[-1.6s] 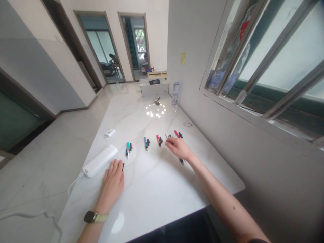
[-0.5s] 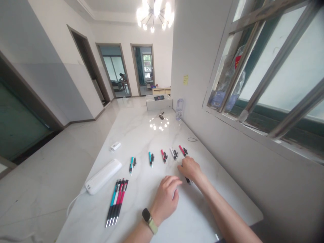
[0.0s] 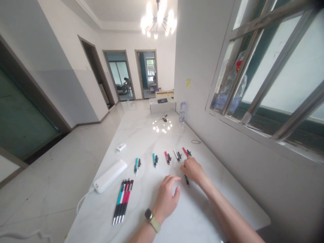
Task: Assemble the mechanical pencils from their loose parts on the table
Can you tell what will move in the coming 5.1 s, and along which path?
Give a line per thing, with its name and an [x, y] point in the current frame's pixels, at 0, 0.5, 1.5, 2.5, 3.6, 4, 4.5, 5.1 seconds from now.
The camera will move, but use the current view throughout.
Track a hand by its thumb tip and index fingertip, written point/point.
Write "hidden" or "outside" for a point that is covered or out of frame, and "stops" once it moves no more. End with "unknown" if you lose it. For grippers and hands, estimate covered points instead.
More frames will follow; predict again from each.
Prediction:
teal mechanical pencil barrel: [186, 178] [168, 172] [170, 178] hidden hidden hidden hidden hidden
thin white inner tube: hidden hidden hidden [176, 168] [168, 170] [167, 170] [161, 167] [165, 169]
small metal spring: hidden hidden hidden [174, 182] [174, 182] [174, 182] [170, 173] [165, 164]
left hand: [178, 187]/[182, 179] [171, 176]/[168, 165] [171, 179]/[174, 178] [169, 175]/[172, 174] [168, 172]/[171, 179] [166, 173]/[167, 179] [160, 170]/[161, 176] [165, 173]/[166, 179]
right hand: [185, 166]/[185, 169] [174, 162]/[175, 168] [187, 169]/[183, 165] [181, 156]/[181, 155] [169, 169]/[170, 173] [169, 170]/[169, 172] [173, 187]/[173, 190] [171, 162]/[171, 162]

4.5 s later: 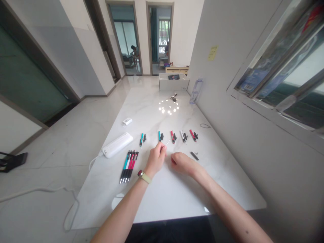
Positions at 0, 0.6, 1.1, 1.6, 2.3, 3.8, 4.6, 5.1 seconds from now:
thin white inner tube: [167, 144] [171, 147] [172, 148] [173, 147] [172, 150] [174, 149] [172, 145] [174, 147]
black pencil grip with metal tip: [194, 156] [194, 156] [194, 156] [194, 156] [194, 156] [194, 156] [194, 156] [188, 152]
small metal spring: [182, 152] [178, 142] [177, 144] [178, 143] hidden hidden hidden hidden
left hand: [165, 147]/[166, 152] [170, 150]/[170, 156] [170, 150]/[170, 156] [171, 150]/[170, 156] [171, 152]/[171, 153] [175, 154]/[173, 149] [171, 150]/[170, 151] [172, 151]/[171, 152]
right hand: [176, 163]/[176, 166] [179, 141]/[178, 141] [177, 143]/[177, 143] [178, 142]/[179, 143] [175, 147]/[177, 151] [176, 142]/[178, 147] [194, 137]/[192, 140] [188, 155]/[189, 156]

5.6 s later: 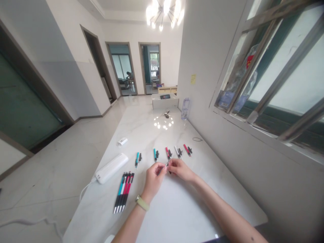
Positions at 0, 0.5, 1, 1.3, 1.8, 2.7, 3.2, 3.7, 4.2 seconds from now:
teal mechanical pencil barrel: [159, 173] [158, 172] [159, 173] [159, 172] [160, 173] [161, 177] [162, 178] stops
black pencil grip with metal tip: [169, 165] [175, 156] [173, 157] [174, 157] [167, 165] [165, 161] [166, 161] [168, 165] [168, 164]
right hand: [167, 168]/[169, 168] [177, 154]/[176, 153] [175, 157]/[176, 154] [176, 156]/[176, 154] [169, 167]/[169, 163] [165, 164]/[166, 169] [172, 159]/[170, 160] [169, 160]/[170, 164] [169, 162]/[169, 163]

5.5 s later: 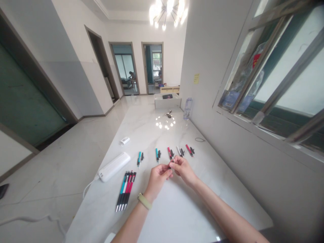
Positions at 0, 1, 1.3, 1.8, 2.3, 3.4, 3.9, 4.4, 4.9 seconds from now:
teal mechanical pencil barrel: hidden [169, 174] [173, 175] [171, 171] [169, 168] [167, 167] [167, 168] [162, 165] [160, 167]
left hand: [172, 169]/[172, 168] [171, 168]/[175, 170] [174, 174]/[178, 176] [173, 172]/[173, 178] [170, 170]/[172, 171] [169, 170]/[170, 172] [168, 170]/[170, 172] [164, 167]/[164, 164] [164, 166]/[163, 164]
right hand: [171, 163]/[174, 165] [172, 161]/[173, 162] [176, 160]/[172, 160] [174, 158]/[171, 160] [177, 163]/[177, 161] [180, 155]/[179, 155] [180, 156]/[178, 155] [178, 158]/[175, 158] [176, 161]/[173, 162]

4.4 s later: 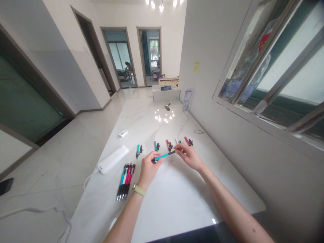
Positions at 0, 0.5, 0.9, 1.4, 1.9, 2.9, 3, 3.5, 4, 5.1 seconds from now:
teal mechanical pencil barrel: [160, 158] [159, 160] [158, 158] [157, 155] [156, 154] [151, 155] [150, 154] [151, 155] [150, 155] [162, 167]
black pencil grip with metal tip: [172, 153] [169, 156] [169, 155] [168, 155] [166, 156] [159, 161] [159, 160] [161, 160] [158, 161] [165, 182]
left hand: [163, 159]/[162, 156] [162, 159]/[161, 157] [161, 157]/[158, 153] [156, 154]/[149, 148] [154, 154]/[148, 147] [149, 151]/[147, 150] [148, 150]/[146, 149] [148, 150]/[146, 149] [146, 150]/[143, 146] [163, 157]/[160, 151]
right hand: [177, 151]/[174, 151] [174, 154]/[172, 155] [174, 153]/[172, 154] [174, 151]/[170, 153] [170, 155]/[173, 164] [163, 164]/[166, 172] [163, 163]/[167, 170] [164, 164]/[168, 169] [163, 163]/[166, 172] [163, 159]/[167, 169]

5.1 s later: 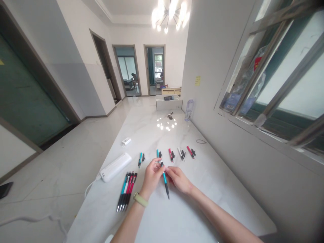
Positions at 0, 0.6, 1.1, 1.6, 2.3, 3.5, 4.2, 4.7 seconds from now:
black pencil grip with metal tip: [168, 192] [165, 195] [164, 196] [165, 185] [163, 188] [165, 191] stops
left hand: [166, 166]/[163, 159] [164, 167]/[164, 164] [164, 167]/[164, 163] [166, 168]/[165, 164] [165, 173]/[165, 164] [166, 177]/[169, 164] stops
right hand: [166, 167]/[169, 179] [163, 172]/[168, 178] [163, 172]/[166, 179] [167, 165]/[170, 171] [168, 166]/[168, 168] [171, 173]/[169, 164] stops

